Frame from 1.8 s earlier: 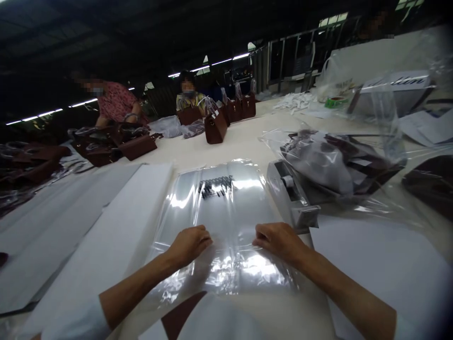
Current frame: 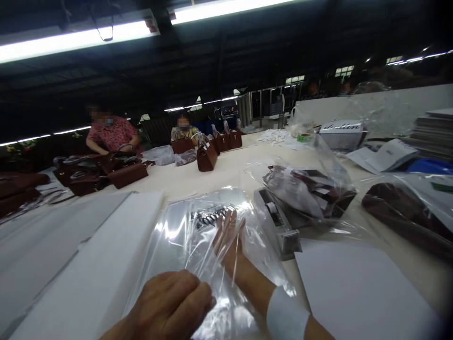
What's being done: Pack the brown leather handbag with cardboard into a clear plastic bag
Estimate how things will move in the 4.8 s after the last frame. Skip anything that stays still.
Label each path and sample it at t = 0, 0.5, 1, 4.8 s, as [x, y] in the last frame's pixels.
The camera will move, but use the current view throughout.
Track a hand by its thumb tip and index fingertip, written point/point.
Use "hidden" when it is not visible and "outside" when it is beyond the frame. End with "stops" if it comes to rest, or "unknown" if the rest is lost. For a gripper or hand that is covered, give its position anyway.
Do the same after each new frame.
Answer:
clear plastic bag with black print: [216, 250] [209, 246] [203, 254] [196, 257]
left hand: [203, 305]/[209, 299] [220, 309]/[222, 316] [197, 256]/[200, 248] [193, 279]/[206, 257]

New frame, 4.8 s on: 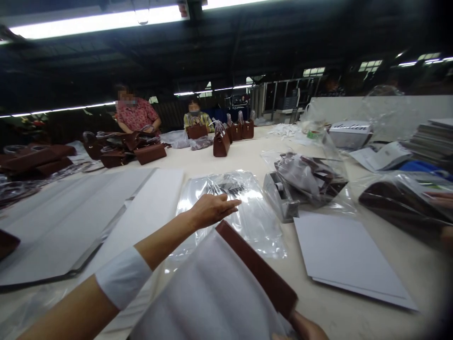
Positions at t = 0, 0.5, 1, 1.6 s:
clear plastic bag with black print: [226, 208] [234, 203] [231, 204] [224, 223]
brown leather handbag wrapped in white foam: hidden [234, 276] [240, 271] [249, 265]
left hand: [234, 210]/[238, 202] [209, 248]/[225, 241] [193, 235]/[202, 237] [216, 279]/[226, 273]

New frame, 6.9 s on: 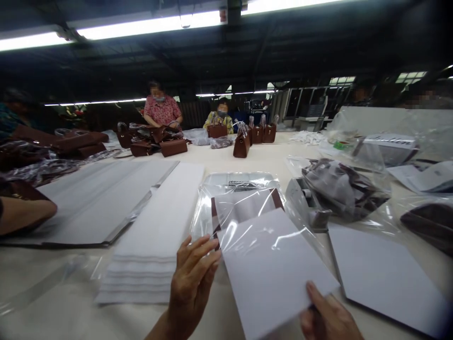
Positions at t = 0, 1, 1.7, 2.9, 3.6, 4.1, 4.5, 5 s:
clear plastic bag with black print: [248, 217] [259, 212] [261, 215] [269, 216] [275, 217] stops
brown leather handbag wrapped in white foam: [246, 210] [258, 221] [265, 225] [269, 221] [275, 220] stops
white and gray cardboard sheet: [273, 269] [256, 212] [257, 194] stops
white and gray cardboard sheet: [386, 274] [376, 259] [389, 248] hidden outside [318, 321] [319, 306] [315, 299]
left hand: [212, 265]/[222, 258] [240, 247]/[248, 233] [269, 298]/[280, 267] [262, 260]/[260, 254] [265, 253]/[266, 247] [268, 257]/[266, 252] [268, 256]/[265, 249] [271, 255]/[266, 248]
right hand: [295, 266]/[298, 287] [374, 307]/[364, 267] [419, 289]/[397, 273] unknown

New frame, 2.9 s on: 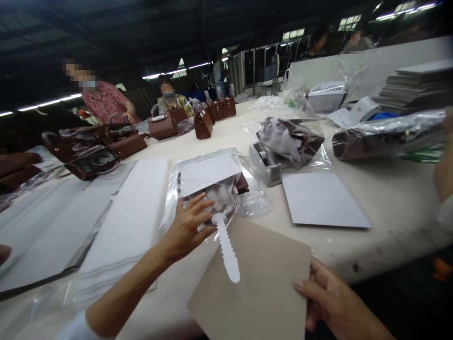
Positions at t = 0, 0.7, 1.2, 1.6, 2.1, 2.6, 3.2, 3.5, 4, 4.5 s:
clear plastic bag with black print: [212, 187] [217, 186] [216, 186] [215, 186] [215, 186] [215, 188] [214, 188] [212, 184] [201, 178] [199, 174]
brown leather handbag wrapped in white foam: [212, 192] [216, 189] [218, 189] [218, 189] [218, 188] [217, 191] [214, 188] [212, 184] [200, 183] [202, 177]
white and gray cardboard sheet: [209, 174] [209, 174] [209, 174] [209, 174] [209, 174] [209, 174] [209, 174] [209, 174] [209, 174] [194, 165]
white and gray cardboard sheet: hidden [239, 274] [244, 256] [248, 245] [246, 241] [244, 231] [231, 214] [227, 215] hidden hidden
left hand: [215, 226]/[215, 222] [216, 220]/[219, 215] [219, 222]/[219, 218] [219, 221]/[218, 216] [221, 219]/[219, 215] [223, 217]/[224, 212] [224, 210]/[221, 208] [219, 207]/[217, 205] [210, 210]/[212, 204] [208, 193]/[210, 173]

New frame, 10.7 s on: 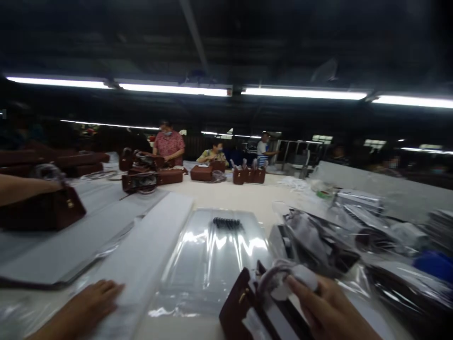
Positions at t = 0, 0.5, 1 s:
brown leather handbag with wrapped handles: [262, 312] [305, 311] [223, 304]
white foam sheet: hidden [170, 248] [186, 317]
right hand: [291, 277]/[303, 307] [342, 262]/[359, 297] [222, 236]/[236, 248]

